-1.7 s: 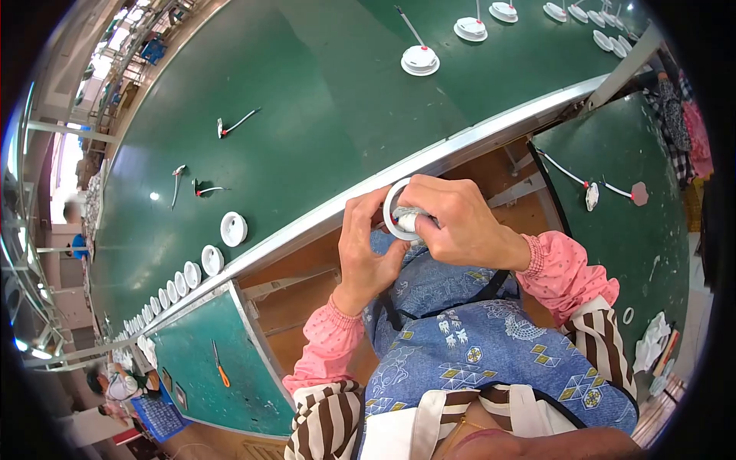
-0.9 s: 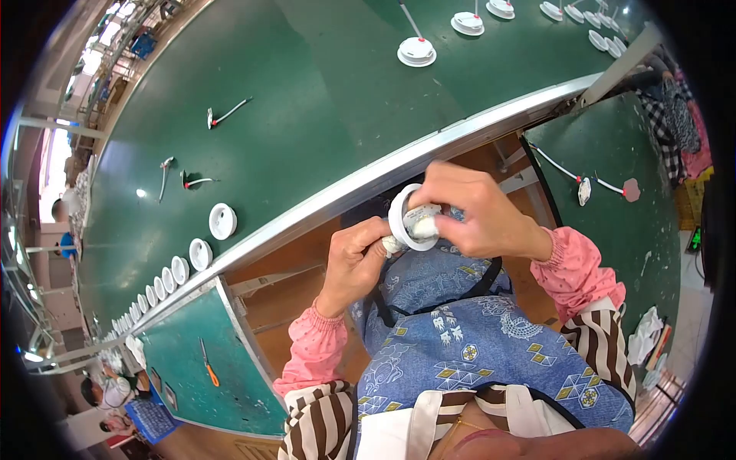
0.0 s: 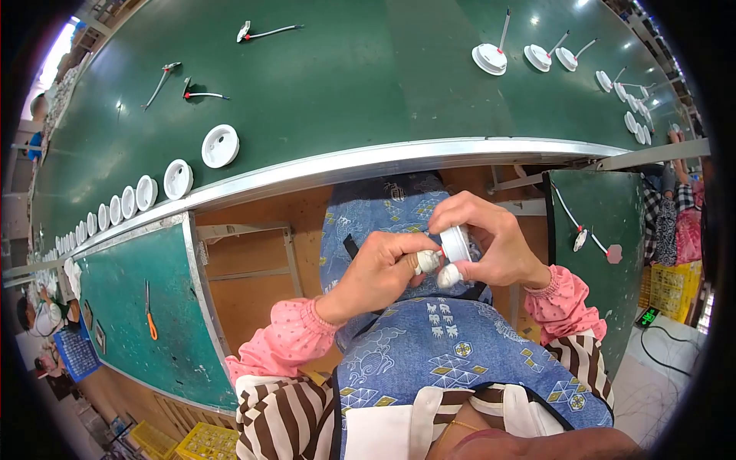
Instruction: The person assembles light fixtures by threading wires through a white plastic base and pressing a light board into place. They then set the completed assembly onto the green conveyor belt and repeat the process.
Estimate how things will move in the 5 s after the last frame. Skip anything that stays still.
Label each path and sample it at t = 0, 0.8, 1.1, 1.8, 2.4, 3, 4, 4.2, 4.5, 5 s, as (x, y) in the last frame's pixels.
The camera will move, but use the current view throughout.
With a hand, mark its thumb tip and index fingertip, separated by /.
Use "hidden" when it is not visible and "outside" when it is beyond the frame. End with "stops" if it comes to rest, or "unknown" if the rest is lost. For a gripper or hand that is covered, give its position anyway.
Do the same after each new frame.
white round plastic base: (455, 244) (446, 231) (425, 232) (421, 217) (425, 218) (424, 227) (420, 217) (420, 216) (419, 207) (417, 214)
light board with white wire: (468, 237) (458, 230) (436, 233) (426, 217) (428, 217) (429, 223) (426, 213) (425, 213) (422, 205) (421, 211)
left hand: (422, 258)/(440, 261) (418, 248)/(433, 242) (423, 247)/(418, 215) (419, 227)/(413, 203) (414, 222)/(418, 193) (416, 222)/(418, 201) (409, 213)/(418, 183) (410, 211)/(418, 181) (414, 215)/(413, 191) (409, 213)/(412, 200)
right hand: (450, 270)/(437, 231) (440, 255)/(432, 202) (434, 237)/(423, 188) (449, 215)/(454, 204) (440, 213)/(437, 200) (436, 215)/(435, 206) (434, 209)/(432, 197) (431, 210)/(432, 197) (433, 201)/(432, 188) (428, 205)/(429, 197)

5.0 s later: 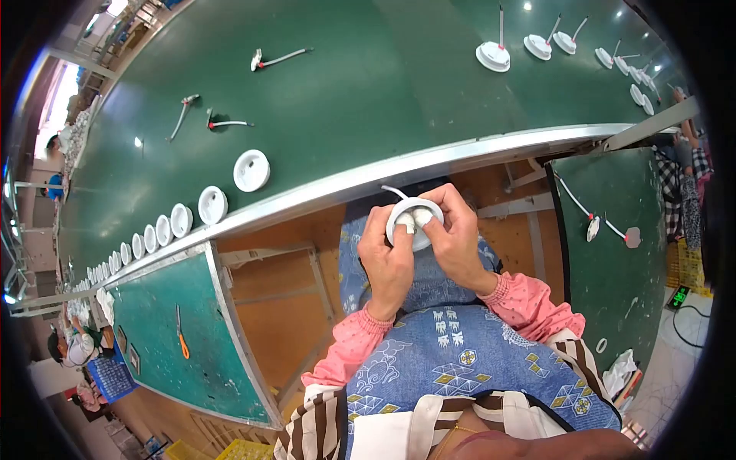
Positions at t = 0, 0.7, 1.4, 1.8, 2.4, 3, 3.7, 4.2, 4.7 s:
white round plastic base: (414, 223) (423, 191) (451, 63) (438, 121) (367, 142) (463, 59) (456, 33) (460, 29) (460, 29)
light board with white wire: (414, 220) (427, 189) hidden hidden hidden hidden hidden hidden hidden
light board with white wire: (256, 60) (256, 60) (256, 60) (270, 55) (274, 56) (324, 149) (400, 195) (462, 179) (454, 209)
white light fixture with wire: (493, 56) (493, 56) (493, 56) (493, 56) (493, 56) (506, 55) (508, 31) stops
left hand: (404, 223)/(405, 211) (420, 218)/(421, 180) (395, 53)/(384, 30) (273, 57)/(253, 63) (275, 65)/(280, 55) (331, 163)/(339, 148) (398, 196)/(407, 174) (440, 195)/(447, 132) (426, 222)/(435, 220)
right hand: (420, 213)/(420, 206) (453, 208)/(438, 165) (475, 197)/(464, 176) (477, 141)/(466, 104) (392, 142)/(378, 131) (498, 76)/(498, 57) (467, 55)/(467, 55) (447, 182)/(436, 172) (455, 205)/(445, 201)

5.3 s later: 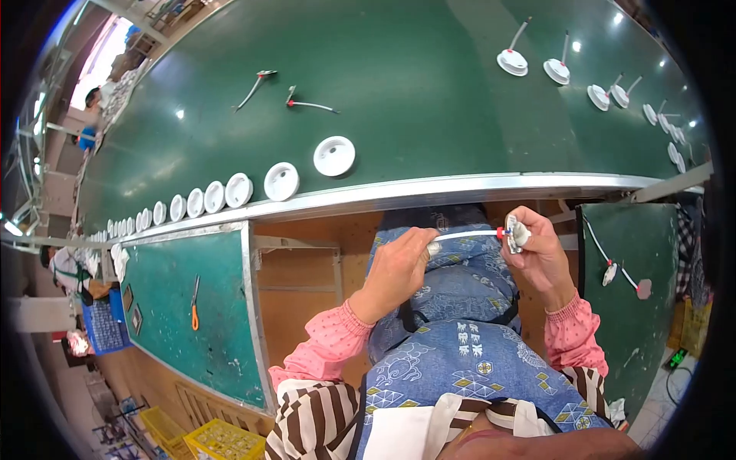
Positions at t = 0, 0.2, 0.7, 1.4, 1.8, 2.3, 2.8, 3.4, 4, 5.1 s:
white round plastic base: (333, 155) (333, 155) (374, 145) (438, 151) (459, 170) (479, 203) (490, 209) (495, 210) (513, 235) (476, 254)
light board with white wire: (512, 233) (519, 225) (549, 214) (525, 176) (504, 188) (498, 205) (510, 212) (521, 213) (529, 241) (486, 249)
left hand: (429, 248)/(436, 234) (431, 274)/(446, 265) (374, 156)/(364, 119) (438, 180)/(434, 128) (447, 200)/(458, 140) (467, 227)/(481, 168) (481, 231)/(494, 173) (481, 234)/(496, 177) (483, 249)/(488, 246) (450, 270)/(460, 267)
right hand: (516, 233)/(508, 223) (525, 221)/(516, 215) (549, 215)/(542, 199) (518, 184)/(515, 176) (498, 197)/(496, 189) (490, 213)/(491, 199) (501, 220)/(498, 206) (502, 225)/(506, 214) (516, 252)/(518, 229) (471, 279)/(462, 239)

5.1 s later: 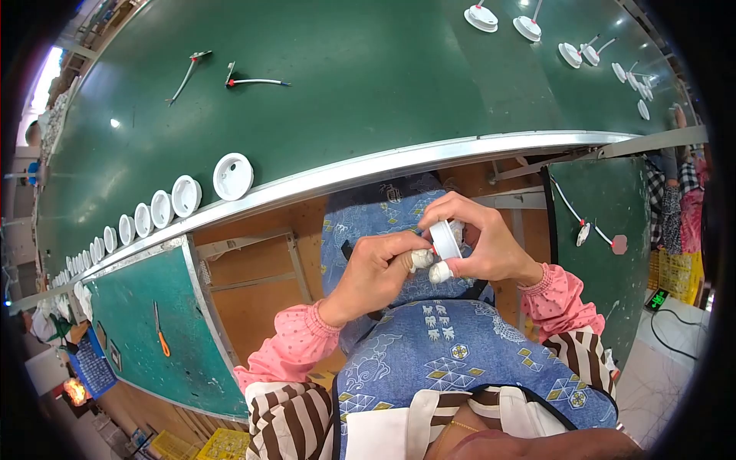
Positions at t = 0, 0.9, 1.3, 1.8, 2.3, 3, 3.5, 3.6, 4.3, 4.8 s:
white round plastic base: (445, 240) (434, 216) (430, 221) (309, 221) (345, 249) (384, 232) (304, 256) (301, 250) (313, 239) (373, 232)
light board with white wire: (457, 236) (435, 220) (430, 223) (309, 220) (346, 247) (387, 234) (305, 254) (303, 248) (314, 239) (373, 232)
light board with white wire: (230, 76) (230, 76) (230, 76) (230, 76) (230, 76) (230, 76) (231, 59) (243, 64) hidden hidden
light board with white wire: (200, 55) (200, 55) (200, 55) (200, 55) (200, 55) (200, 55) (200, 55) (200, 55) (216, 44) hidden
light board with white wire: hidden hidden (285, 103) (285, 103) (285, 103) (285, 103) (273, 94) (303, 93) (258, 61) hidden
light board with white wire: hidden hidden (195, 74) (195, 74) (195, 74) (195, 74) (195, 74) (195, 74) (214, 74) (483, 85)
left hand: (416, 258)/(427, 253) (431, 236)/(414, 198) (424, 227)/(416, 201) (299, 228)/(299, 203) (337, 253)/(329, 231) (377, 234)/(368, 205) (300, 258)/(292, 238) (298, 252)/(290, 232) (305, 246)/(298, 224) (368, 234)/(365, 211)
right hand: (441, 266)/(426, 224) (456, 225)/(462, 220) (454, 219)/(462, 201) (412, 251)/(401, 216) (369, 252)/(358, 229) (404, 238)/(399, 215) (250, 98)/(240, 73) (279, 93)/(266, 71) (234, 79)/(224, 62) (501, 96)/(486, 73)

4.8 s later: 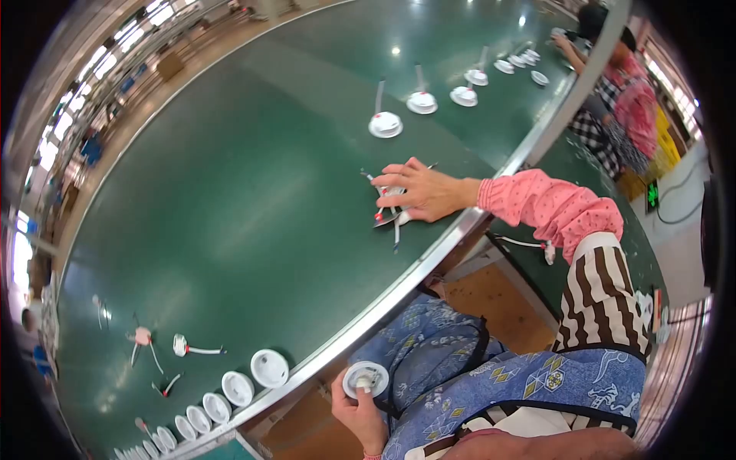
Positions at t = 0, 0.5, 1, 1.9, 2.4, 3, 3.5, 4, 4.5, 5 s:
white round plastic base: (366, 379) (407, 349) (415, 330) (414, 344) (410, 348) (404, 341) (408, 353) (407, 365) (383, 368) (377, 375)
light board with white wire: (366, 379) (400, 353) (413, 326) (410, 340) (408, 343) (402, 339) (396, 348) (389, 357) (381, 365) (376, 369)
light board with white wire: (386, 219) (475, 145) stops
left hand: (363, 383)/(352, 368) (396, 356)/(385, 338) (404, 340)/(380, 316) (401, 347)/(392, 331) (403, 348)/(395, 332) (383, 360)/(376, 338) (398, 363)/(397, 354) (388, 375)/(394, 366) (348, 369)/(342, 353) (373, 375)/(358, 359)
right hand: (407, 213)/(383, 206) (482, 141)/(464, 126) (421, 324)/(408, 313) (416, 332)/(406, 327) (409, 335)/(402, 333) (403, 332)/(396, 330) (403, 366)/(388, 334) (402, 362)/(390, 349) (390, 356)/(375, 347) (381, 362)/(370, 354)

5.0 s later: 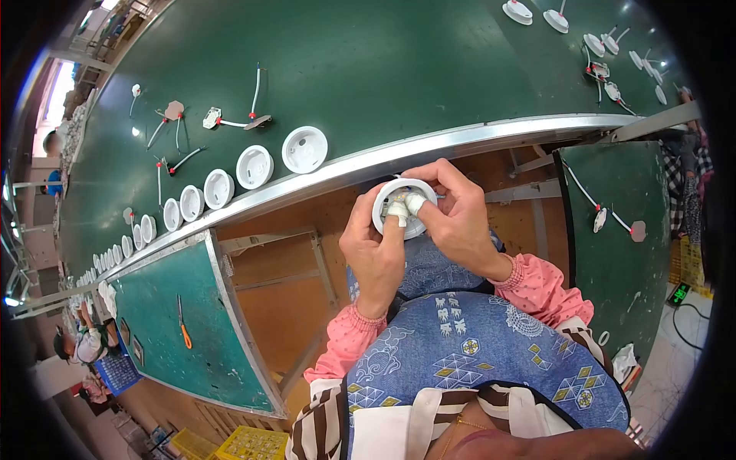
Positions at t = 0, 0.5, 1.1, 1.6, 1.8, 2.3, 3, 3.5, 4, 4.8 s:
white round plastic base: (404, 208) (487, 147) (479, 13) (489, 18) stops
light board with white wire: (404, 206) (488, 151) hidden hidden hidden hidden hidden hidden hidden hidden
white round plastic base: (304, 149) (304, 149) (304, 149) (304, 149) (304, 149) (304, 149) (319, 142) (392, 115) (402, 121) (407, 136)
light board with white wire: (258, 121) (258, 121) (286, 97) (439, 141) (443, 174) (470, 198) (534, 155) (497, 136) (469, 153) (476, 152)
left hand: (396, 213)/(388, 184) (385, 220)/(372, 160) (268, 75)/(267, 76) (351, 164)/(352, 155) (413, 214)/(419, 183) (387, 240)/(399, 237) (301, 153)/(321, 108) (402, 136)/(374, 92) (403, 149)/(384, 92) (407, 166)/(393, 101)
right hand: (415, 200)/(407, 182) (499, 144)/(481, 108) (475, 32)/(463, 12) (437, 146)/(425, 133) (449, 167)/(432, 159) (481, 194)/(465, 189) (544, 152)/(525, 141) (502, 130)/(495, 118) (469, 147)/(461, 137) (486, 154)/(479, 134)

